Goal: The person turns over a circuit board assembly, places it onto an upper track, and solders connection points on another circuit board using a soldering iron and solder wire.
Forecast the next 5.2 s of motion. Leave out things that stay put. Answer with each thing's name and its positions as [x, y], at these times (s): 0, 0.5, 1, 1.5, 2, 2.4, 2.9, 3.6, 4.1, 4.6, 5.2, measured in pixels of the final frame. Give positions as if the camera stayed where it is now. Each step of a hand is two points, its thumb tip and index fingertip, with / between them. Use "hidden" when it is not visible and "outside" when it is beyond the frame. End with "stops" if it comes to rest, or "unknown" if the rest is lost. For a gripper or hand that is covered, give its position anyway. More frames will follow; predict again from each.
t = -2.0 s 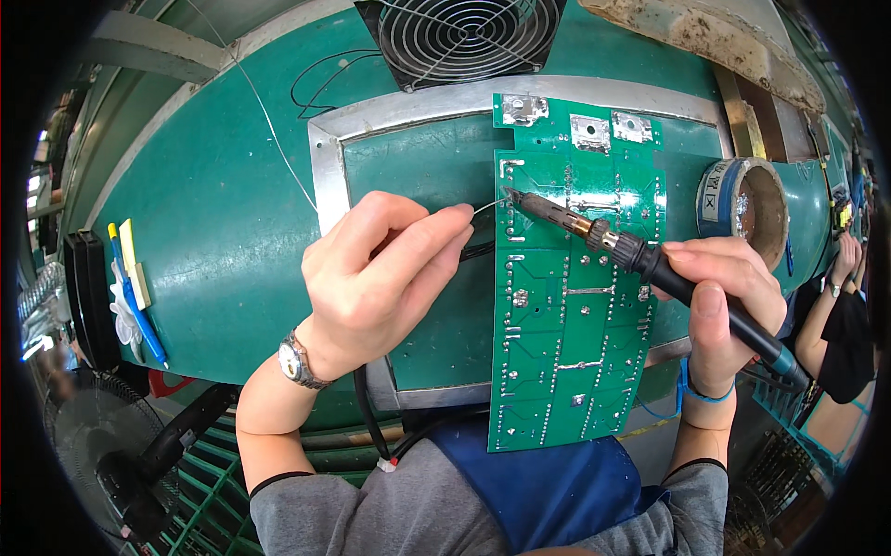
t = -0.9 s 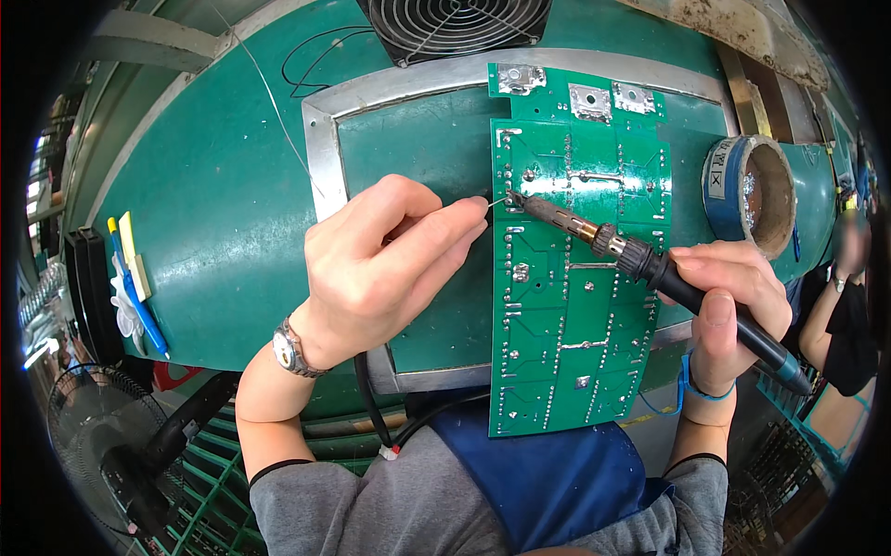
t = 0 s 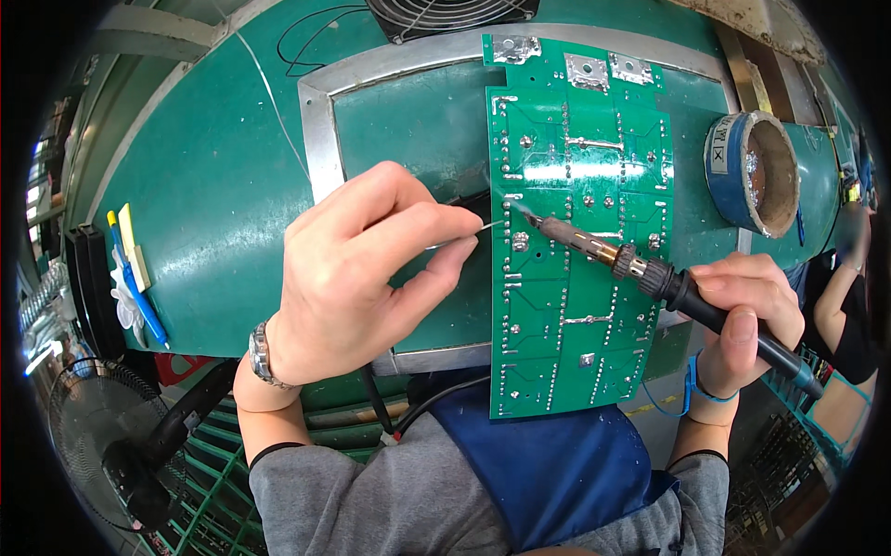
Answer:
soldering iron: [665, 284] [652, 286] [649, 321] [658, 352] [637, 351] [641, 371] [649, 390] [631, 414] [636, 425] [616, 432] [610, 444]
solder wire: [297, 153] [302, 180] [302, 179] [294, 228] [295, 236] [298, 255] [300, 274] [308, 289] [306, 336] [324, 344] [316, 357]
left hand: [442, 240]/[467, 221] [453, 253]/[483, 231] [454, 285]/[484, 265] [447, 304]/[468, 289] [460, 312]/[480, 294] [450, 335]/[475, 322] [441, 355]/[470, 340] [445, 386]/[477, 375] [455, 417]/[477, 411] [459, 391]/[483, 387] [452, 413]/[479, 409]
right hand: [725, 316]/[706, 281] [707, 310]/[688, 278] [709, 353]/[684, 315] [719, 395]/[694, 348] [682, 381]/[668, 348] [693, 399]/[675, 364] [700, 429]/[680, 384] [670, 440]/[656, 408] [674, 455]/[658, 424] [649, 459]/[638, 431] [636, 464]/[629, 445]

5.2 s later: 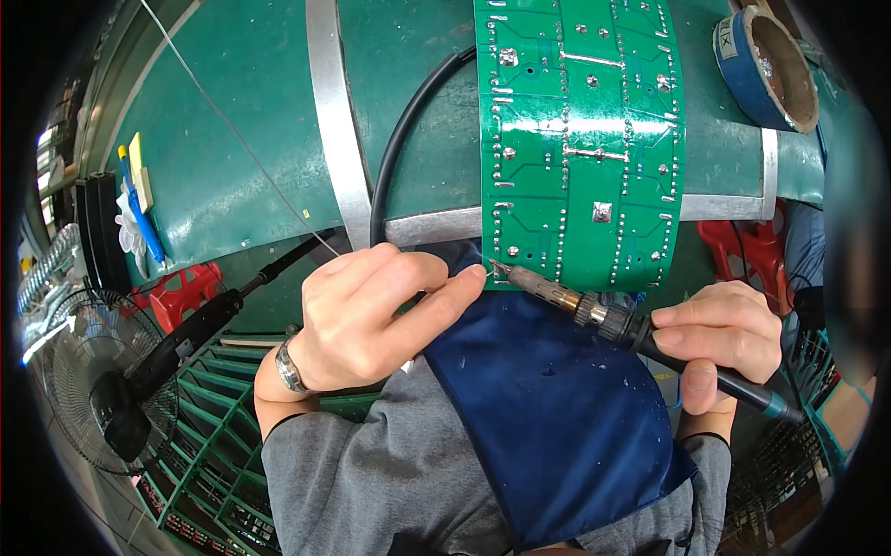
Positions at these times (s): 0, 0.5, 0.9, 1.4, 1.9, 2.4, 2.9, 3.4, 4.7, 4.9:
soldering iron: [640, 332] [725, 218] [672, 60] [631, 34] [644, 75] [646, 92] [619, 113] [624, 148] [609, 227] [601, 237]
solder wire: [285, 202] [238, 41] outside outside outside [286, 8] [288, 12] [301, 23] [302, 41] [303, 47]
left hand: [440, 295]/[470, 279] [387, 75]/[413, 42] outside outside [419, 12]/outside [426, 23]/outside [432, 37]/[452, 7] [438, 62]/[461, 35] [444, 105]/[467, 81] [440, 117]/[471, 92]
right hand: [677, 362]/[666, 337] [793, 325]/[762, 242] [694, 95]/[703, 53] [645, 67]/[654, 24] [658, 114]/[673, 74] [659, 142]/[679, 99] [631, 172]/[652, 118] [633, 211]/[657, 159] [604, 308]/[641, 254] [590, 306]/[624, 260]

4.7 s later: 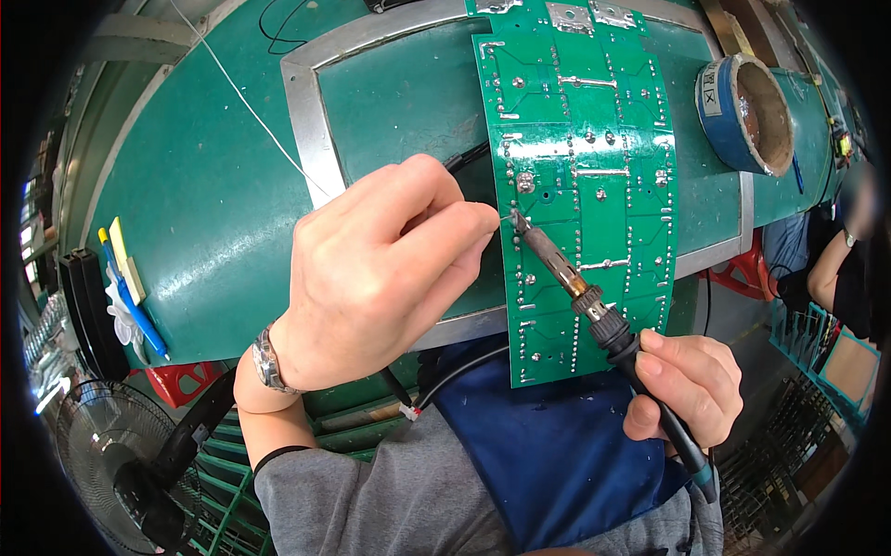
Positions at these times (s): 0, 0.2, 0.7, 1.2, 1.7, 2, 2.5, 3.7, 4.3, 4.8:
soldering iron: [617, 338] [610, 345] [612, 359] [633, 384] [603, 391] [612, 406] [603, 410] [604, 438] [597, 444] [592, 458]
solder wire: [301, 170] [302, 174] [316, 174] [270, 228] [310, 236] [301, 247] [308, 252] [326, 317] [331, 318] [345, 332]
left hand: [460, 233]/[486, 215] [456, 242]/[489, 224] [458, 261]/[494, 244] [435, 298]/[453, 278] [469, 301]/[489, 281] [461, 316]/[488, 298] [460, 324]/[488, 307] [466, 358]/[486, 355] [467, 361]/[490, 358] [473, 381]/[500, 377]
right hand: [616, 399]/[643, 362] [604, 398]/[630, 366] [609, 417]/[635, 384] [635, 438]/[652, 407] [599, 437]/[618, 413] [612, 455]/[632, 431] [605, 461]/[623, 431] [608, 487]/[625, 458] [592, 492]/[611, 459] [591, 500]/[606, 470]

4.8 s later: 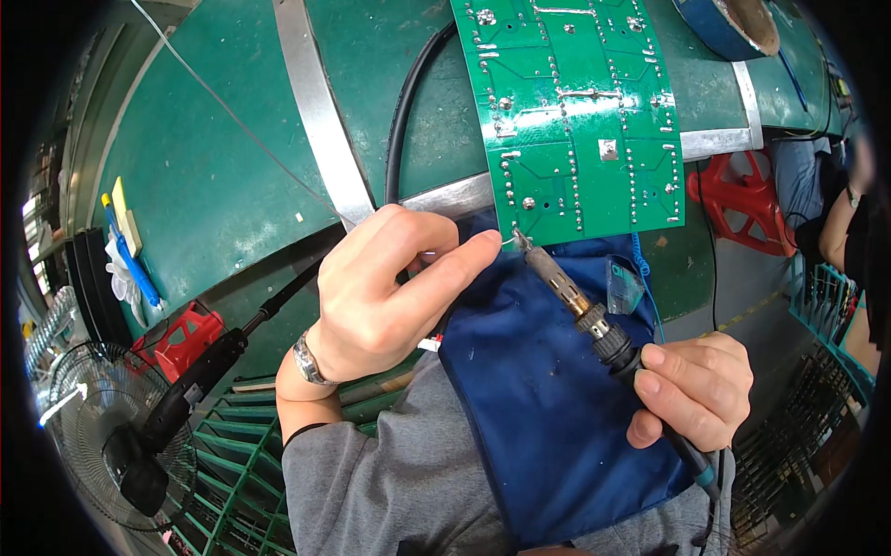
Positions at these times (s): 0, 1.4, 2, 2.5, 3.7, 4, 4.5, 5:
soldering iron: [622, 359] [724, 110] [717, 93] [774, 105] outside outside outside outside
solder wire: [306, 188] outside outside outside outside outside outside outside
green circuit board: [561, 25] [550, 47] [527, 38] [514, 47] [508, 7] stops
left hand: [461, 263]/[488, 240] outside outside outside outside outside outside outside
right hand: [627, 425]/[643, 376] [739, 175]/[730, 118] [683, 136]/[716, 98] [764, 118]/[778, 92] outside outside outside [716, 0]/outside

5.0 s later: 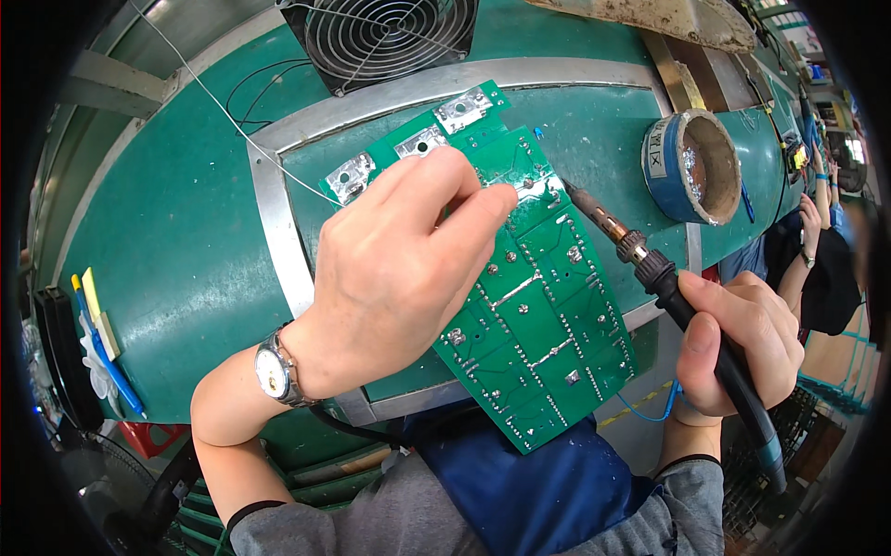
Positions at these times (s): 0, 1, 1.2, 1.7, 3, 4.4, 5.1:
soldering iron: [675, 299] [663, 329] [653, 333] [669, 351] [677, 390] [669, 403] [668, 424]
solder wire: [299, 179] [335, 184] [347, 188] [348, 188] [371, 218] [379, 280] [396, 285]
left hand: [473, 218]/[507, 192] [496, 260]/[535, 235] [498, 265]/[548, 236] [501, 283]/[560, 256] [509, 330]/[570, 300] [535, 339]/[588, 323] [541, 350]/[592, 338]
right hand: [686, 302]/[696, 276] [671, 341]/[685, 312] [657, 345]/[673, 322] [674, 369]/[691, 339] [675, 416]/[692, 388] [661, 424]/[679, 400] [660, 448]/[675, 423]

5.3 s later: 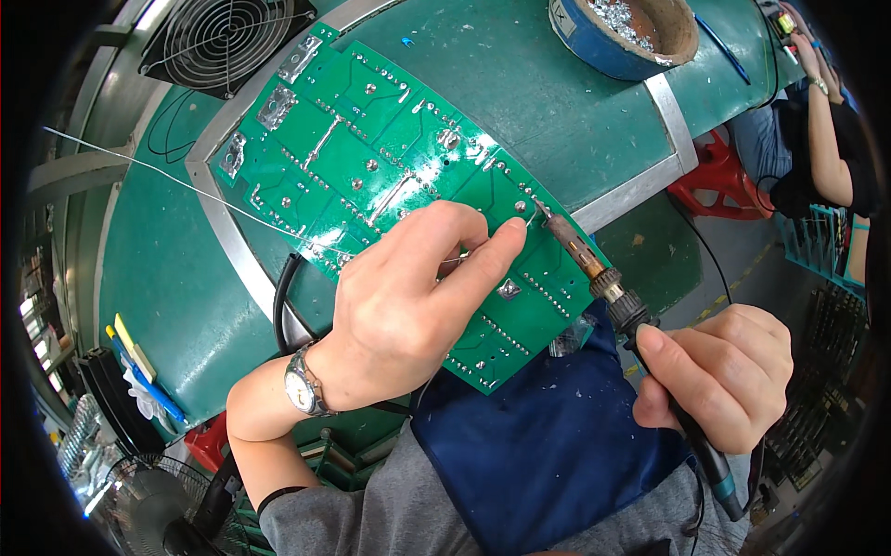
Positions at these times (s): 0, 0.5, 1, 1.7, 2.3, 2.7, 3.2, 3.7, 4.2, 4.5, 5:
soldering iron: [643, 335] [658, 358] [661, 348] [677, 370] [672, 362] [687, 371] [687, 372] [695, 381] [675, 170] [536, 66] [500, 68]
solder wire: [265, 224] [262, 238] [276, 232] [277, 253] [299, 238] [329, 278] [322, 259] [304, 239] [164, 211] [176, 205] [197, 195]
left hand: [467, 260]/[518, 229] [466, 269]/[518, 241] [478, 279]/[533, 254] [485, 323]/[540, 280] [494, 285]/[556, 263] [518, 353]/[557, 329] [517, 310]/[562, 285] [501, 283]/[547, 258] [331, 131]/[328, 97] [310, 130]/[308, 101] [326, 134]/[324, 96]
right hand: [637, 370]/[651, 338] [647, 410]/[672, 361] [654, 403]/[678, 352] [680, 407]/[693, 371] [668, 404]/[688, 362] [690, 417]/[704, 371] [691, 413]/[701, 373] [693, 434]/[711, 387] [706, 196]/[701, 145] [563, 73]/[537, 31] [533, 70]/[506, 29]

